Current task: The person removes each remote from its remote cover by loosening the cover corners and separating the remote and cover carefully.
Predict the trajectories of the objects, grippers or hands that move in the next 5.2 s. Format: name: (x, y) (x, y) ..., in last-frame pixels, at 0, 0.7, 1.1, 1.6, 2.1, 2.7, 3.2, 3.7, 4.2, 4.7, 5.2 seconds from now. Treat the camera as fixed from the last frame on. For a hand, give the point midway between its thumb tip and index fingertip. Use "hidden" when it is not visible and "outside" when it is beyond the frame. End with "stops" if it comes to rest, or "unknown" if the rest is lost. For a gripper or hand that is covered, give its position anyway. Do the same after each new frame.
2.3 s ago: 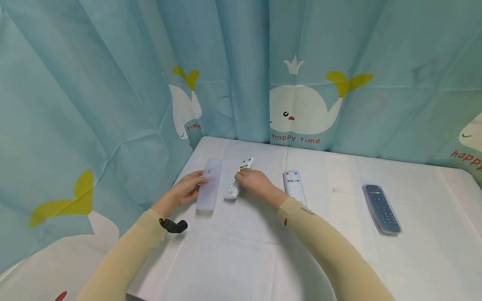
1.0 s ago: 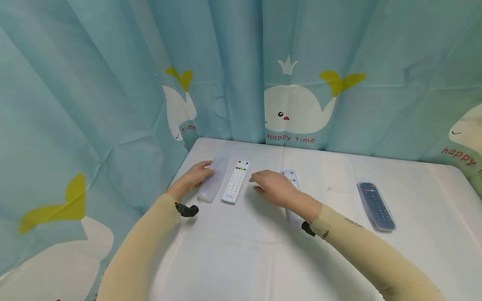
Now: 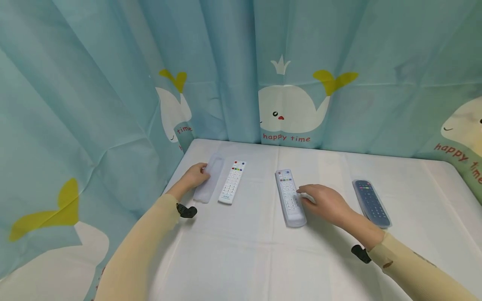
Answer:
white remote control: (290, 197) (290, 197) (290, 197) (290, 197) (290, 197) (290, 197) (290, 198) (290, 198) (290, 198) (286, 193) (286, 182)
translucent silicone remote cover: (290, 200) (290, 200) (290, 200) (290, 200) (290, 200) (290, 200) (291, 200) (290, 200) (290, 200) (286, 195) (286, 184)
left hand: (206, 169) (204, 170) (212, 157) (246, 170) (274, 191) (278, 191) (285, 195) (285, 196) (284, 195) (280, 187) (281, 176)
right hand: (300, 196) (303, 200) (305, 197) (305, 190) (302, 188) (301, 188) (297, 190) (296, 193) (295, 193) (293, 187) (292, 178)

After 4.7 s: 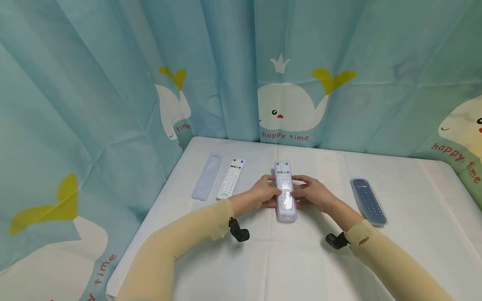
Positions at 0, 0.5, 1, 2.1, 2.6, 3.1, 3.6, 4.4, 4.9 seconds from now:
white remote control: (285, 191) (285, 180) (286, 171) (284, 176) (285, 185) (284, 200) (281, 214) (281, 220) (282, 203)
translucent silicone remote cover: (285, 193) (285, 182) (285, 173) (284, 178) (285, 187) (284, 200) (281, 215) (281, 222) (282, 205)
left hand: (279, 186) (279, 174) (281, 168) (278, 173) (274, 181) (278, 197) (280, 206) (278, 208) (279, 193)
right hand: (291, 186) (291, 176) (291, 170) (289, 178) (288, 189) (288, 201) (288, 208) (288, 208) (289, 192)

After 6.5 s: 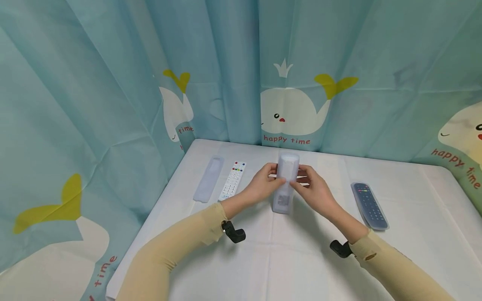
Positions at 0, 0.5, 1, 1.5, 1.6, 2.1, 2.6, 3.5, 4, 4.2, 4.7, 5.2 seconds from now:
left hand: (284, 173) (284, 173) (284, 174) (284, 175) (284, 175) (284, 176) (284, 176) (282, 159) (281, 159) (281, 158) (278, 168) (277, 184)
right hand: (294, 174) (295, 159) (297, 159) (294, 161) (293, 161) (289, 166) (294, 163) (291, 168) stops

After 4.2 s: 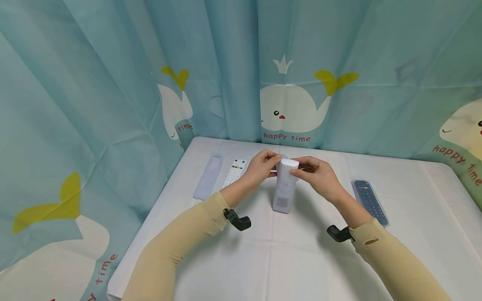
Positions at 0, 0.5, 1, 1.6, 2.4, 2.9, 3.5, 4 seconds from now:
translucent silicone remote cover: (285, 187) (285, 189) (284, 190) (283, 192) (283, 201) (286, 201) (284, 195) (284, 195)
left hand: (280, 156) (278, 166) (276, 182) (280, 172) (298, 179) (295, 188) (278, 179) (278, 180)

